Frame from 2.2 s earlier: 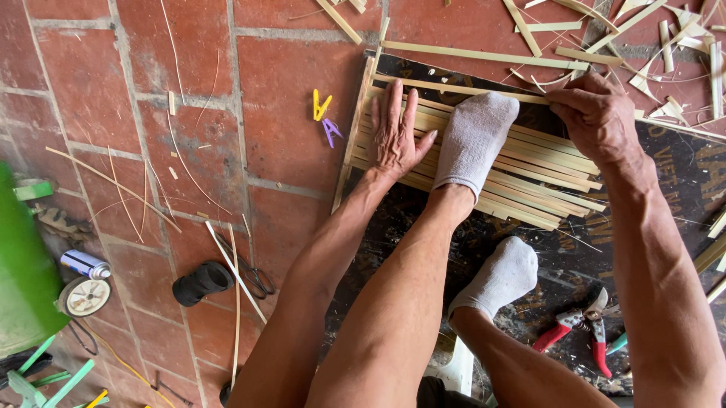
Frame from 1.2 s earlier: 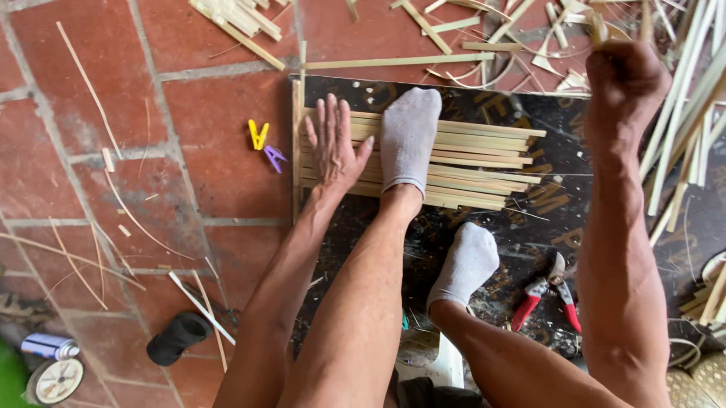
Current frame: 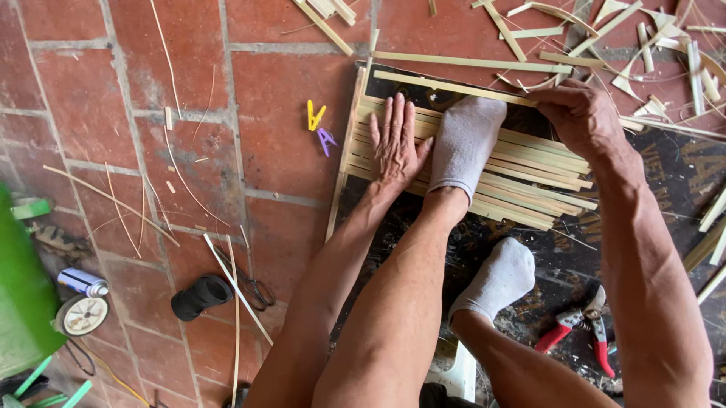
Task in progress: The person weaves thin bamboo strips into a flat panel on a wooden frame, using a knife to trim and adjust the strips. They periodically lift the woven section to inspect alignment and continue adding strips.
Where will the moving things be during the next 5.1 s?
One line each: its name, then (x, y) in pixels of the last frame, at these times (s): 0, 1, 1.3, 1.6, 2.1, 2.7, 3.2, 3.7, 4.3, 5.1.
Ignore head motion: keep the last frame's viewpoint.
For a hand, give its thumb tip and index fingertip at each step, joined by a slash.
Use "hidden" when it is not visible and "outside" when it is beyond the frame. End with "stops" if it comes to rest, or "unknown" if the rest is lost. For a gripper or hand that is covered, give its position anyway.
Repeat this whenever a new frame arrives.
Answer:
pale bamboo strip: (507, 99) (476, 98) (473, 99) (481, 103) (555, 116) (600, 119) hidden hidden hidden hidden
greenish bamboo strip: (472, 62) (472, 62) (472, 62) (472, 62) (472, 62) (486, 66) (514, 79) (495, 92) stops
left hand: (434, 135)/(408, 96) (415, 123)/(384, 86) (411, 123)/(381, 83) (414, 124)/(385, 84) (468, 123)/(440, 83) (500, 118)/(476, 81) (480, 117)/(451, 77) (473, 117)/(440, 81) stops
right hand: (536, 107)/(527, 100) (482, 92)/(479, 92) (478, 93)/(475, 94) (485, 102)/(481, 98) (570, 113)/(580, 108) (627, 42)/(628, 39) (598, 83)/(589, 78) (570, 88)/(563, 86) (573, 91)/(565, 84) (563, 86)/(561, 91)

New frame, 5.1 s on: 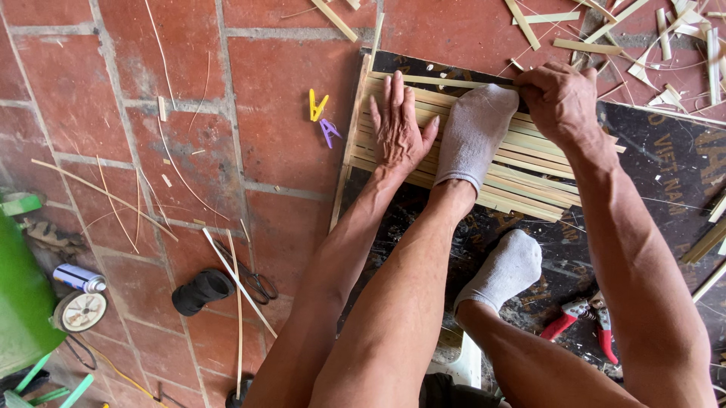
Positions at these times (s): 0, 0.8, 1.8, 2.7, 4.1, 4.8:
greenish bamboo strip: (467, 84) (466, 102) hidden (496, 125) stops
bamboo straightedge stick: (710, 280) (710, 280) (725, 298) (569, 186) (572, 177) (570, 177)
left hand: (438, 115)/(408, 79) (467, 128)/(454, 93) (499, 146)/(498, 122) (572, 180)/(599, 147) (561, 189)/(599, 145) (555, 195)/(595, 142)
right hand: (519, 80)/(517, 85) (579, 122)/(583, 118) (688, 355)/(684, 360) (550, 247)/(549, 240) (531, 272)/(552, 247) (531, 270)/(552, 244)

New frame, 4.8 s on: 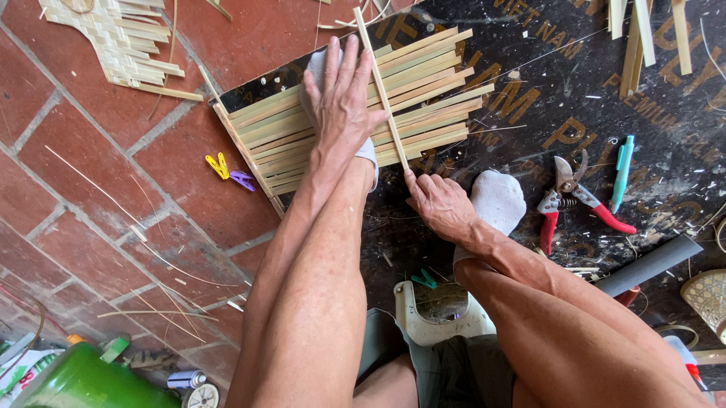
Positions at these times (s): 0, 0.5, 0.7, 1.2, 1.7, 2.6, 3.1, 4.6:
bamboo straightedge stick: (383, 95) (392, 132) (392, 140) (378, 127) (364, 112) (357, 120) (352, 111) (323, 92)
teal pen: (622, 173) (622, 173) (618, 181) (470, 112) (403, 82) (427, 163) (401, 105) (581, 192)
left hand: (388, 120)/(367, 51) (387, 148)/(362, 68) (391, 145)/(364, 65) (391, 140)/(363, 59) (372, 117)/(360, 48) (385, 133)/(355, 53) (366, 109)/(353, 42) (345, 26)/(338, 2)
right hand: (410, 204)/(408, 169) (501, 200)/(497, 182) (617, 203)/(648, 187) (453, 115)/(446, 105) (388, 88)/(387, 68) (406, 170)/(408, 158) (383, 110)/(392, 120) (564, 144)/(585, 152)

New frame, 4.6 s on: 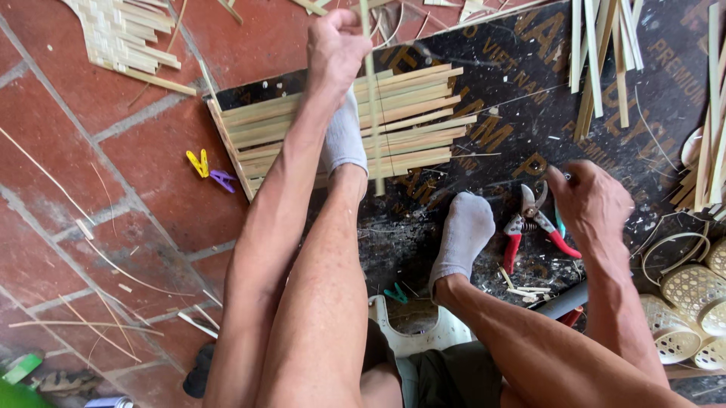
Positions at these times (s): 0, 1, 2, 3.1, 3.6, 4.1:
bamboo straightedge stick: (372, 91) (542, 108) stops
bundle of bamboo strips: (363, 128) (363, 130) (375, 152) outside (450, 40) (450, 40)
short bamboo strip: hidden hidden (370, 179) (370, 179) (331, 189) (335, 183)
left hand: (372, 41)/(368, 19) (302, 131)/(272, 105) (304, 172)/(289, 143) (316, 185)/(281, 164) (319, 190)/(281, 178) (316, 189)/(280, 175)
right hand: (549, 172)/(564, 181) (403, 165)/(399, 85) (415, 149)/(421, 141) (447, 14)/outside (425, 182)/(421, 172) (413, 196)/(409, 169)

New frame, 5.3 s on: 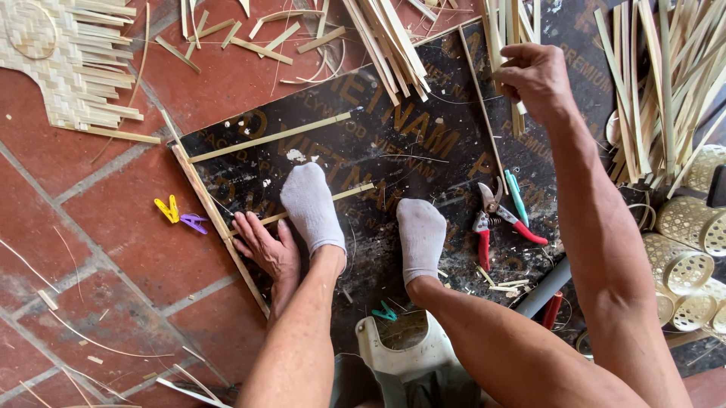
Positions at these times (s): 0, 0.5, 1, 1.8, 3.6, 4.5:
pale bamboo strip: (495, 40) (435, 49) (436, 94) (336, 165) (333, 181) (333, 181)
left hand: (282, 221)/(247, 213) (324, 165)/(335, 154) (326, 182)/(331, 185) (297, 211)/(259, 201) (297, 221)/(259, 214) (321, 184)/(316, 179)
right hand: (497, 69)/(500, 50) (396, 119)/(396, 119) (389, 129)/(397, 115) (366, 154)/(354, 153) (421, 107)/(414, 112) (347, 160)/(340, 151)

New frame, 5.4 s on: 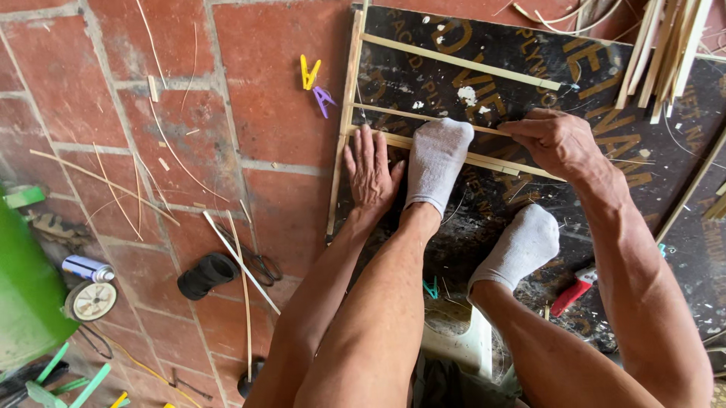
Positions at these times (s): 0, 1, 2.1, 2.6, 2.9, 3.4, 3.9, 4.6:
pale bamboo strip: (476, 128) (462, 158) (467, 151) stops
pale bamboo strip: hidden hidden outside (558, 97) (624, 134) (489, 112) (473, 124) (469, 130)
left hand: (404, 161)/(378, 128) (395, 165)/(367, 133) (403, 164)/(393, 137) (503, 189)/(522, 144) (454, 155)/(459, 144) (388, 151)/(370, 122) (396, 155)/(371, 124) (394, 152)/(370, 120)
right hand: (516, 137)/(503, 126) (486, 162)/(489, 160) outside (538, 159)/(537, 130) (517, 146)/(521, 140) (530, 127)/(525, 117) (505, 131)/(497, 123) (494, 135)/(486, 127)

